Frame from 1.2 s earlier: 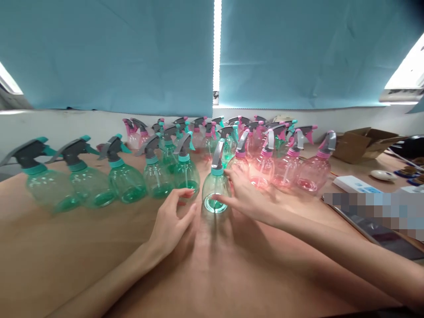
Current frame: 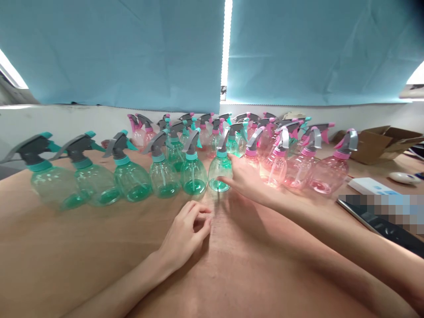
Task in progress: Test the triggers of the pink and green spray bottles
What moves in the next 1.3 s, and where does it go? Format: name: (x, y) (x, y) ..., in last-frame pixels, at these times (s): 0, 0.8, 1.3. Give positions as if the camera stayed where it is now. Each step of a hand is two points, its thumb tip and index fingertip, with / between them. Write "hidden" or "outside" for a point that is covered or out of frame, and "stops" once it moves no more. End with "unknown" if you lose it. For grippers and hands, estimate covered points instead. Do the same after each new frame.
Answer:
left hand: (208, 218)/(210, 218) (224, 177)/(207, 158) (229, 171)/(207, 161)
right hand: (217, 178)/(223, 155) (253, 168)/(254, 165) (239, 165)/(251, 151)

